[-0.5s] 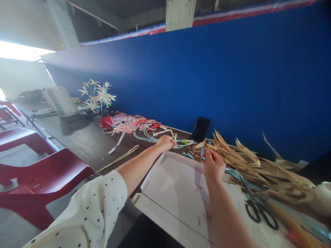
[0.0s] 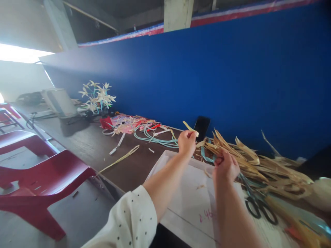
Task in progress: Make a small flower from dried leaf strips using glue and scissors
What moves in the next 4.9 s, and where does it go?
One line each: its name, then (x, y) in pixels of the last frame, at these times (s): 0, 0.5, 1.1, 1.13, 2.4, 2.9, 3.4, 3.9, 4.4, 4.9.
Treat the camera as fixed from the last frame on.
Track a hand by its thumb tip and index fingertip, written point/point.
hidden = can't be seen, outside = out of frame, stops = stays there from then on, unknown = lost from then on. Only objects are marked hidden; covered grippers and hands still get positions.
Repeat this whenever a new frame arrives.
pale yellow dried leaf piece: (190, 129) (194, 136) (214, 142) (213, 142) (186, 140) (184, 140) (190, 138) (188, 138) (193, 141) (191, 141)
left hand: (195, 133)/(195, 135) (198, 146)/(200, 147) (207, 154)/(208, 154) (206, 153)/(207, 153) (185, 141)/(188, 145) (182, 140)/(185, 144) (187, 142)/(189, 146) (188, 141)/(189, 145) (197, 146)/(196, 148) (197, 145)/(195, 148)
right hand: (223, 150)/(222, 150) (230, 150)/(227, 148) (208, 148)/(206, 150) (207, 149)/(206, 151) (189, 156)/(189, 156) (188, 155)/(187, 157) (191, 152)/(189, 154) (191, 151)/(190, 155) (204, 149)/(203, 150) (203, 149)/(203, 149)

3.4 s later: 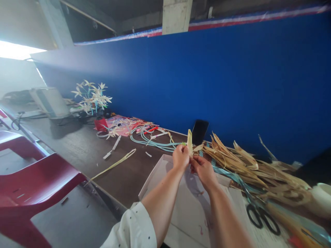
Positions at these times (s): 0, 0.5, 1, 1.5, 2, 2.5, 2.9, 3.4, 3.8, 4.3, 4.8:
pale yellow dried leaf piece: (190, 143) (188, 143) (193, 146) (191, 147) (191, 147) (193, 148) (195, 158) (204, 167) (192, 142) (189, 143) (189, 146)
left hand: (187, 146)/(189, 150) (187, 145)/(189, 149) (197, 151)/(195, 152) (197, 150)/(195, 153) (196, 149)/(198, 154) (200, 152)/(200, 153) (203, 153)/(204, 152) (207, 158)/(209, 156) (194, 146)/(196, 150) (189, 145)/(190, 152) (198, 151)/(195, 155)
right hand: (191, 157)/(189, 159) (191, 157)/(189, 160) (204, 154)/(202, 155) (202, 154)/(203, 153) (204, 153)/(205, 155) (204, 154)/(205, 153) (204, 154)/(207, 152) (205, 155)/(208, 154) (196, 155)/(197, 156) (193, 156)/(192, 158) (204, 153)/(204, 155)

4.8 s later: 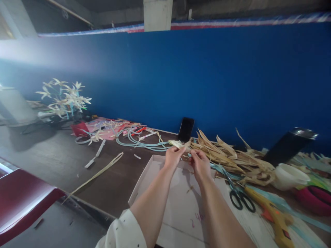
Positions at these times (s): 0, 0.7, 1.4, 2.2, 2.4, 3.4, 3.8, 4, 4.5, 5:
pale yellow dried leaf piece: (177, 145) (179, 145) (178, 145) (171, 143) stops
black-handled scissors: (236, 192) (236, 192) (236, 192) (236, 192) (236, 192) hidden hidden hidden (248, 181) (193, 155)
left hand: (185, 148)/(184, 153) (181, 143)/(184, 151) (184, 147)/(183, 152) (175, 143)/(176, 148) (175, 144)/(176, 150) (176, 145)/(177, 150) (177, 145)/(177, 150) (177, 145)/(177, 150) (178, 145)/(177, 150) (175, 142)/(176, 147)
right hand: (191, 150)/(191, 152) (193, 148)/(190, 152) (193, 149)/(191, 153) (179, 155)/(178, 160) (198, 146)/(195, 149) unknown

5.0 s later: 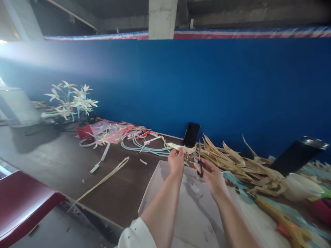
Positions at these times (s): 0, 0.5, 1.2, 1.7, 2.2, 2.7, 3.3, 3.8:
pale yellow dried leaf piece: (177, 147) (177, 147) (179, 148) (180, 148) (181, 149) (181, 150) (193, 154) (195, 153)
black-handled scissors: (200, 161) (197, 168) (199, 167) (198, 166) (199, 166) (200, 167) (215, 161) (213, 162)
left hand: (182, 148)/(183, 152) (184, 148)/(184, 152) (186, 149)/(186, 153) (187, 150)/(188, 154) (189, 150)/(189, 153) (189, 150)/(190, 154) (205, 161)/(203, 163) (199, 154)/(197, 159)
right hand: (195, 164)/(196, 157) (192, 169)/(190, 165) (196, 166)/(193, 164) (194, 167)/(191, 163) (196, 166)/(193, 163) (196, 167)/(195, 163) (207, 163)/(209, 159) (203, 163)/(207, 159)

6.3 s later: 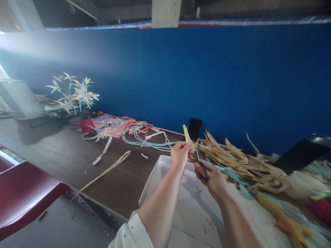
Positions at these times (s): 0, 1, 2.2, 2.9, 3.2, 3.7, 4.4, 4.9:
pale yellow dried leaf piece: (188, 138) (190, 139) (194, 141) (199, 145) stops
left hand: (189, 143)/(189, 145) (190, 145)/(191, 147) (194, 147)/(194, 149) (196, 150)/(196, 150) stops

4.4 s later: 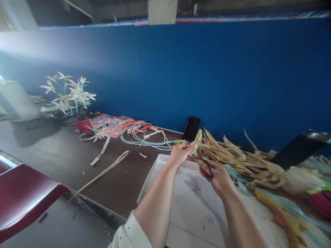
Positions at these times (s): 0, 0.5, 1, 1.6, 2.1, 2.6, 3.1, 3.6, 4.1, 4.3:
pale yellow dried leaf piece: (197, 142) (196, 142) (195, 141) (195, 142) (198, 141) (198, 141) (193, 135) stops

